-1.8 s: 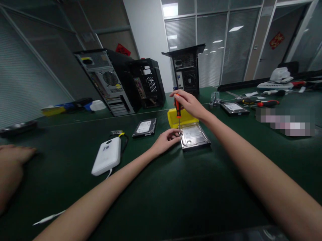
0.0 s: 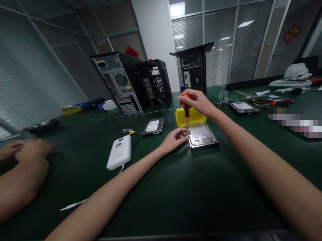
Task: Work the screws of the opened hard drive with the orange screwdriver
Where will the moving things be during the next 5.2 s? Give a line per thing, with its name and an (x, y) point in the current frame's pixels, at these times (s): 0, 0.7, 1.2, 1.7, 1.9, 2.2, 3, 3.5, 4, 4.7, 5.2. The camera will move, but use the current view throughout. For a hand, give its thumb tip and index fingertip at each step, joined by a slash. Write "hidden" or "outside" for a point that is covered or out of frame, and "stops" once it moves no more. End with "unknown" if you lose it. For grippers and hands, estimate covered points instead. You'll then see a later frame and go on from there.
right hand: (178, 99)/(180, 102) (178, 99)/(182, 103) (180, 96)/(184, 103) (179, 96)/(183, 101) (181, 94)/(183, 101) (181, 96)/(183, 101) (181, 98)/(178, 94) (180, 99)/(182, 101) (180, 96)/(180, 102) (178, 97)/(182, 103) (178, 97)/(182, 103)

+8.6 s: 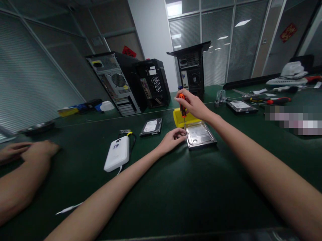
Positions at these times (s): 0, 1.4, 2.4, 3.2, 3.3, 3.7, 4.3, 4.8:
orange and black screwdriver: (184, 112) (186, 110) (185, 112) (182, 113) (185, 112) (189, 109) (189, 110) (191, 111)
left hand: (187, 137)/(187, 134) (186, 135)/(187, 134) (185, 135)/(187, 133) (181, 135)/(182, 128) (179, 134)/(180, 128) (180, 128)/(179, 124) stops
right hand: (177, 100)/(177, 100) (178, 99)/(180, 99) (177, 99)/(181, 101) (172, 106)/(178, 104) (175, 106)/(181, 104) (182, 105)/(188, 103) (184, 106)/(186, 104) (186, 107)/(189, 105)

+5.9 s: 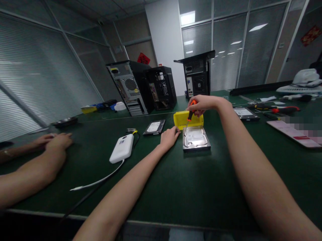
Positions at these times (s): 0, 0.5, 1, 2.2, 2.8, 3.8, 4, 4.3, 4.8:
orange and black screwdriver: (191, 115) (191, 115) (185, 113) (180, 114) stops
left hand: (179, 133)/(178, 132) (179, 129)/(178, 129) (181, 129)/(179, 129) (185, 130)/(186, 129) (188, 132)/(189, 130) stops
right hand: (187, 113)/(189, 110) (188, 112)/(190, 109) (180, 113)/(184, 111) (171, 108)/(174, 108) (172, 107)/(176, 108) (173, 103)/(175, 107) (174, 104)/(175, 105) (175, 104)/(177, 107) (172, 103)/(176, 106)

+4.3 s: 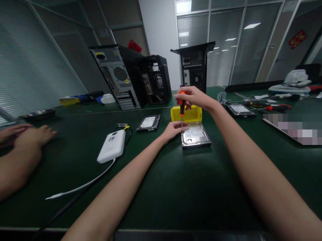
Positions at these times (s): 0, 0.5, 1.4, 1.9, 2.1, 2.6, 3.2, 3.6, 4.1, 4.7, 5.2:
right hand: (175, 97)/(177, 101) (172, 96)/(176, 100) (169, 98)/(174, 103) (172, 90)/(172, 102) (170, 92)/(174, 102) (170, 97)/(172, 99) (169, 96)/(173, 102) (173, 96)/(176, 102) (171, 99)/(174, 101) (169, 100)/(174, 104) (167, 102)/(173, 103)

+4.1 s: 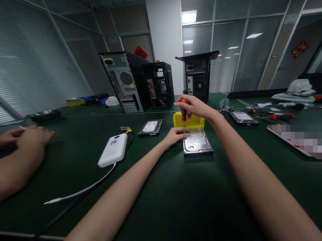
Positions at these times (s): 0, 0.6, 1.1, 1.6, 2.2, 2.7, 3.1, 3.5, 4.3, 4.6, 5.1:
right hand: (175, 106)/(178, 107) (174, 107)/(179, 110) (172, 109)/(178, 110) (175, 106)/(179, 108) (171, 111)/(174, 108) (173, 107)/(177, 108) (178, 103)/(176, 106) (172, 108)/(175, 109) (177, 102)/(176, 108) (174, 104)/(177, 110) (172, 105)/(176, 109)

